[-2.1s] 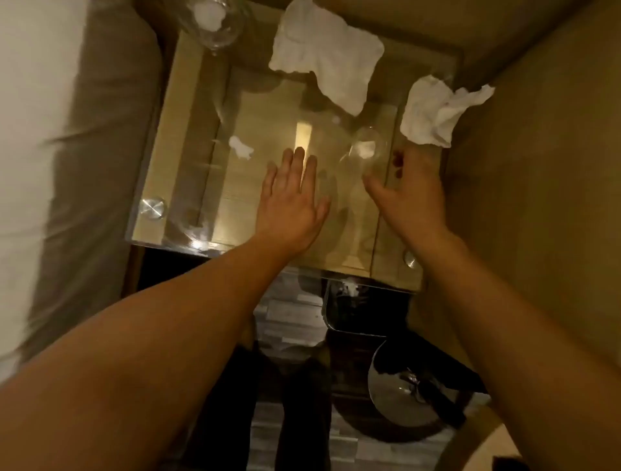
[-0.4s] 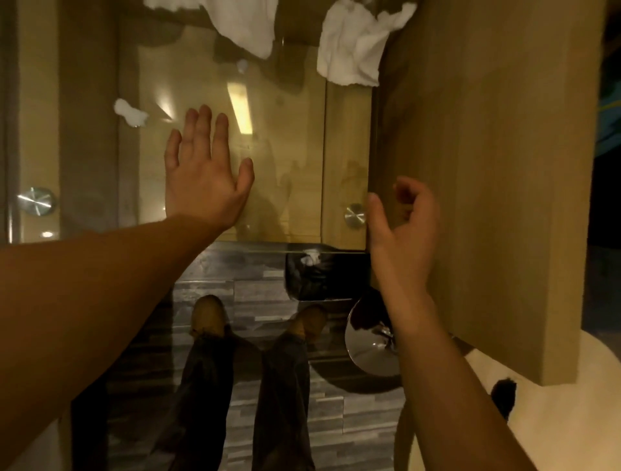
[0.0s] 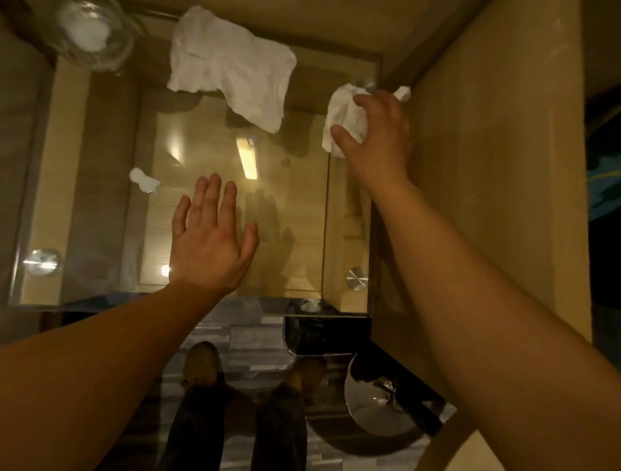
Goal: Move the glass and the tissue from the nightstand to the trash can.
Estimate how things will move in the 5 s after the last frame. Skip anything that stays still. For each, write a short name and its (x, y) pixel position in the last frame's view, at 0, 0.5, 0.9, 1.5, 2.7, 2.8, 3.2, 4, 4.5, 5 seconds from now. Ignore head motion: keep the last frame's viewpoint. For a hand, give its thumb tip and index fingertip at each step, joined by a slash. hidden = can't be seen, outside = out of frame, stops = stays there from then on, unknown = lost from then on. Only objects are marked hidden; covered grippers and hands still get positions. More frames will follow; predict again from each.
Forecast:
crumpled white tissue: (349, 117) (337, 159) (375, 295) (339, 333) hidden hidden hidden (325, 332) hidden hidden
large white tissue: (236, 66) (236, 66) (236, 66) (236, 66) (226, 66) (239, 73) (311, 128) (350, 363) (330, 328) (330, 348)
left hand: (250, 221)/(223, 181) (249, 221)/(223, 183) (251, 222)/(224, 183) (250, 222)/(224, 181) (248, 222)/(225, 184) (247, 222)/(225, 184) (248, 222)/(225, 185) (247, 222)/(222, 182) (248, 221)/(224, 182) (230, 222)/(217, 194)
right hand: (335, 128)/(354, 100) (333, 144)/(340, 150) (379, 269)/(382, 277) (360, 341)/(356, 335) (246, 100)/(246, 87) (256, 98)/(263, 99) (316, 128)/(323, 138) (351, 367)/(353, 384) (358, 340)/(355, 332) (361, 333)/(350, 337)

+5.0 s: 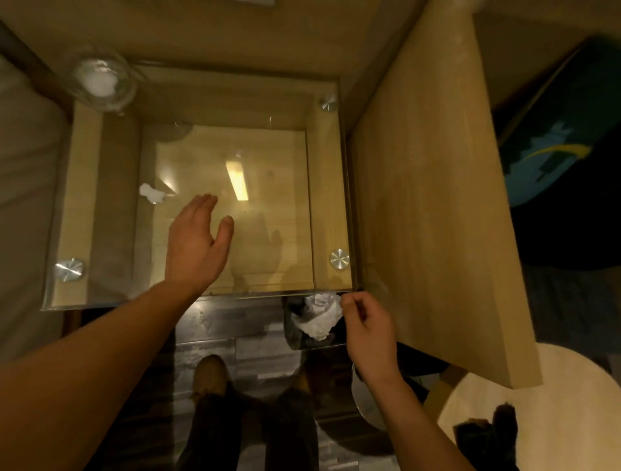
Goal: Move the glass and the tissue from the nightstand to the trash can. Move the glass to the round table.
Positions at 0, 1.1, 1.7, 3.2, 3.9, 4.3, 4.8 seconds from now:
round glass ashtray: (100, 80) (100, 80) (102, 82) outside outside outside outside
black cloth: (488, 442) (488, 442) (488, 442) (488, 442) (488, 442) (488, 442) outside
left hand: (226, 217)/(214, 198) (40, 87)/(32, 98) (75, 81)/(52, 92) outside outside (560, 458)/(548, 449) (502, 470)/(495, 418)
right hand: (345, 298)/(336, 304) (120, 82)/(122, 84) (136, 87)/(127, 82) outside outside outside outside

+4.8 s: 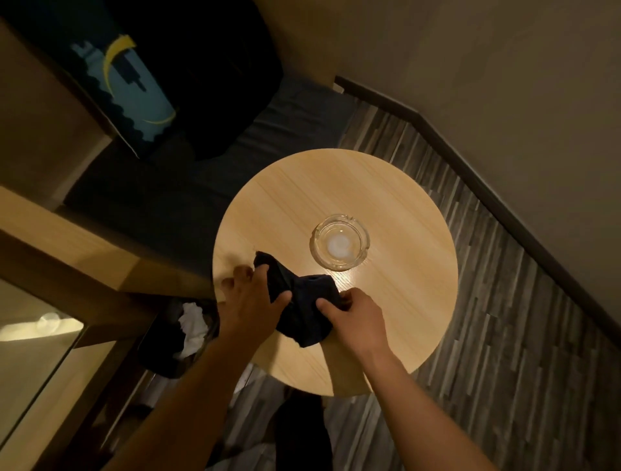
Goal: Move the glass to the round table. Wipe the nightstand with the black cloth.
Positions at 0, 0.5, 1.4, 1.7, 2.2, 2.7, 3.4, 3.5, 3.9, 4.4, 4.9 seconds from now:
black cloth: (302, 304) (286, 317) outside outside outside outside outside outside outside outside outside
left hand: (287, 293)/(263, 268) (243, 319)/(240, 309) outside outside outside outside outside outside outside outside outside
right hand: (320, 299)/(335, 305) (303, 306)/(311, 316) outside outside outside outside outside outside outside outside outside

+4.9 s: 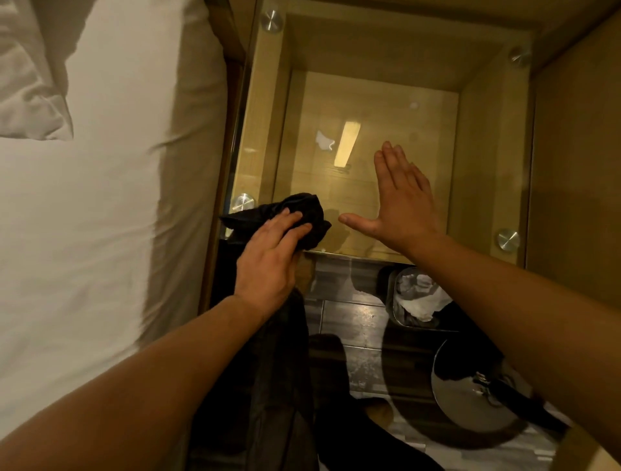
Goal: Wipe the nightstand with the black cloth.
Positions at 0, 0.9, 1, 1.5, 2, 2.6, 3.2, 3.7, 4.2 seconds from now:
black cloth: (283, 219) (395, 121) (403, 72) (338, 4) (330, 7) (332, 76) (335, 152) (334, 204) (334, 255)
left hand: (294, 248)/(302, 222) (348, 68)/(365, 75) (311, 81)/(317, 74) (290, 144)/(284, 112) (289, 147)/(284, 113) (289, 142)/(284, 108) (287, 140)/(285, 105) (290, 138)/(287, 105) (293, 134)/(288, 103)
right hand: (341, 211)/(382, 152) (388, 83)/(373, 109) (387, 49)/(383, 57) (336, 36)/(331, 5) (326, 31)/(310, 10) (331, 98)/(312, 77) (335, 177)/(313, 155) (334, 229)/(312, 207) (346, 266)/(318, 264)

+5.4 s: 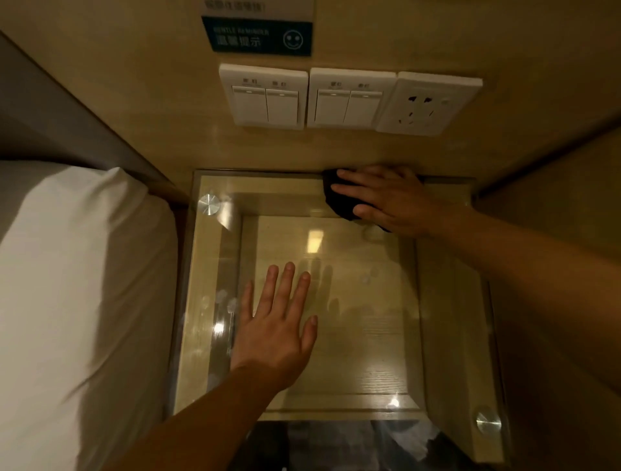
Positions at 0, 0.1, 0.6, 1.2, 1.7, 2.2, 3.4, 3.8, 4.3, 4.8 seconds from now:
black cloth: (351, 193) (352, 195) (350, 240) (364, 347) (364, 424) outside (418, 200) (419, 256) (429, 371) (434, 445)
left hand: (312, 314)/(300, 272) (311, 315)/(299, 273) (311, 313)/(300, 272) (312, 314)/(300, 272) (314, 314)/(302, 272) (330, 316)/(319, 272) (370, 312)/(360, 271) (372, 312)/(360, 271) stops
right hand: (354, 207)/(334, 184) (350, 211)/(332, 187) (347, 260)/(329, 236) (361, 377)/(341, 342) (367, 452)/(342, 430) outside (406, 218)/(394, 191) (408, 277)/(395, 247) (414, 409)/(401, 358) outside/(408, 439)

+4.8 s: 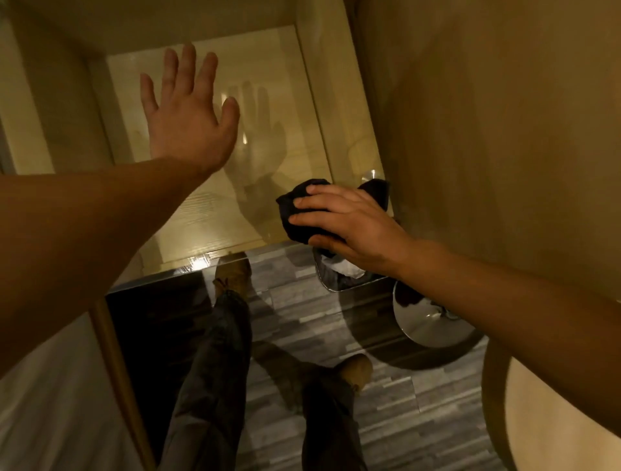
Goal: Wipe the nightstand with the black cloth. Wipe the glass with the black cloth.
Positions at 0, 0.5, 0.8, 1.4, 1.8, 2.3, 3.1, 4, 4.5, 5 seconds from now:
black cloth: (318, 211) (388, 183) outside outside (335, 56) (366, 172) (518, 381) (593, 414) (592, 424) (592, 424)
left hand: (229, 97)/(206, 54) (293, 109)/(281, 62) (293, 116)/(281, 71) (293, 126)/(281, 81) (292, 119)/(281, 74) (293, 116)/(281, 72) (531, 314)/(492, 296) (597, 395)/(595, 358) outside outside
right hand: (310, 237)/(294, 214) (383, 145)/(357, 144) outside outside (329, 63)/(330, 40) (365, 186)/(362, 161) (520, 347)/(512, 319) (606, 441)/(619, 426) outside outside

